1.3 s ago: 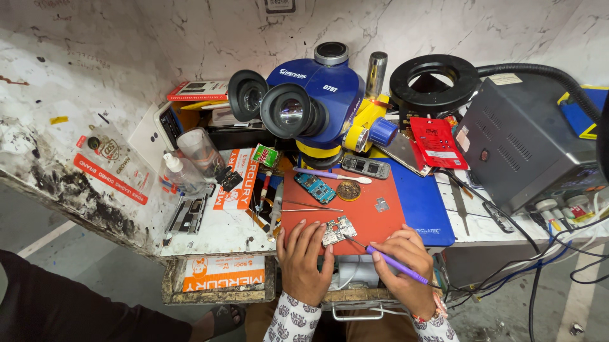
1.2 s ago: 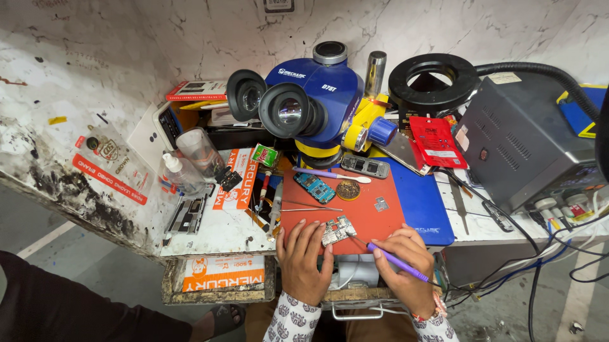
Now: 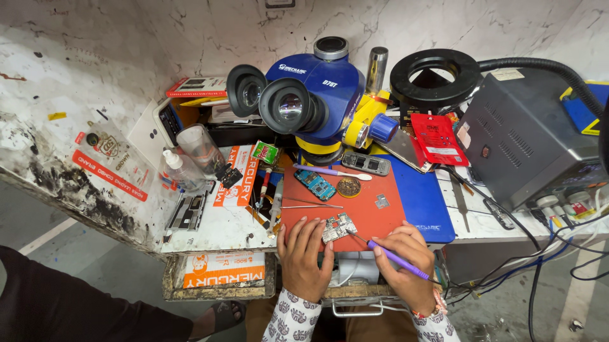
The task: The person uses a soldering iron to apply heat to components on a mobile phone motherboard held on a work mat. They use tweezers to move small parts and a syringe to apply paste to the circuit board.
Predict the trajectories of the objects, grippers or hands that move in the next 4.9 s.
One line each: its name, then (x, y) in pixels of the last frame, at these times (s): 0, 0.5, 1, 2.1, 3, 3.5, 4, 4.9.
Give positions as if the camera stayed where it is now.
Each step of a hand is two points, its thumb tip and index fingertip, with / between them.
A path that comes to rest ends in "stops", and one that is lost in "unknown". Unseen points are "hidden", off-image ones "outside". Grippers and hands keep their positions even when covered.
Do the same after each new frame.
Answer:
purple soldering iron: (388, 256) (385, 252) (384, 251) (472, 331) outside outside (489, 304) (393, 247)
phone motherboard with silver shields: (338, 227) (338, 227) (334, 224) (306, 239) (323, 321) (324, 309) (317, 244) (338, 228)
left hand: (328, 244)/(322, 221) (325, 243)/(319, 221) (326, 240)/(318, 218) (309, 280)/(220, 281) outside/(280, 331) outside/(285, 322) (326, 279)/(265, 256) (332, 248)/(316, 220)
right hand: (375, 247)/(374, 238) (372, 245)/(372, 237) (371, 242)/(371, 234) (463, 325)/(461, 296) outside/(447, 331) outside/(452, 327) (477, 296)/(499, 284) (382, 239)/(381, 232)

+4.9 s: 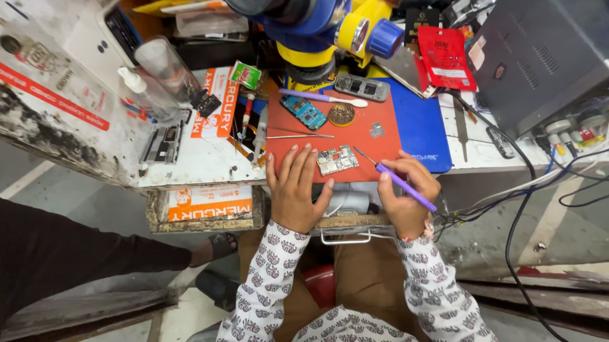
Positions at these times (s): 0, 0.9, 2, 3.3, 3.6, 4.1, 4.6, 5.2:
purple soldering iron: (396, 180) (388, 189) (387, 190) (385, 190) (384, 188) (378, 196) (380, 204) (379, 199)
right hand: (385, 171)/(385, 163) (376, 181)/(376, 176) (374, 183)/(374, 178) (374, 183)/(373, 177) (372, 181)/(372, 176) (368, 190)/(370, 179) (371, 197)/(367, 185) (367, 189)/(365, 177)

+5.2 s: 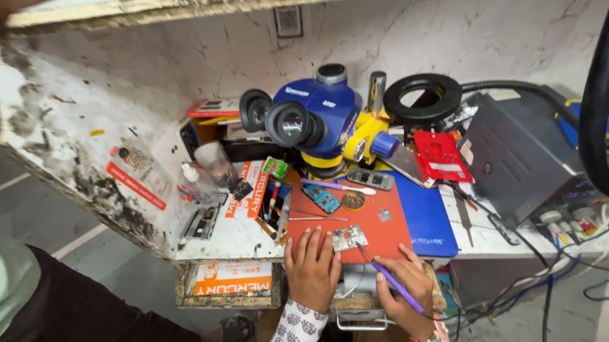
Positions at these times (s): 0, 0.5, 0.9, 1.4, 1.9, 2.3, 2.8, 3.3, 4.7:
right hand: (379, 268)/(376, 257) (380, 266)/(379, 253) (383, 268)/(382, 257) (388, 265)/(385, 258) (384, 266)/(382, 261) (382, 262)/(383, 255) (380, 260)/(380, 250) (379, 253)/(380, 245) (377, 255)/(378, 247)

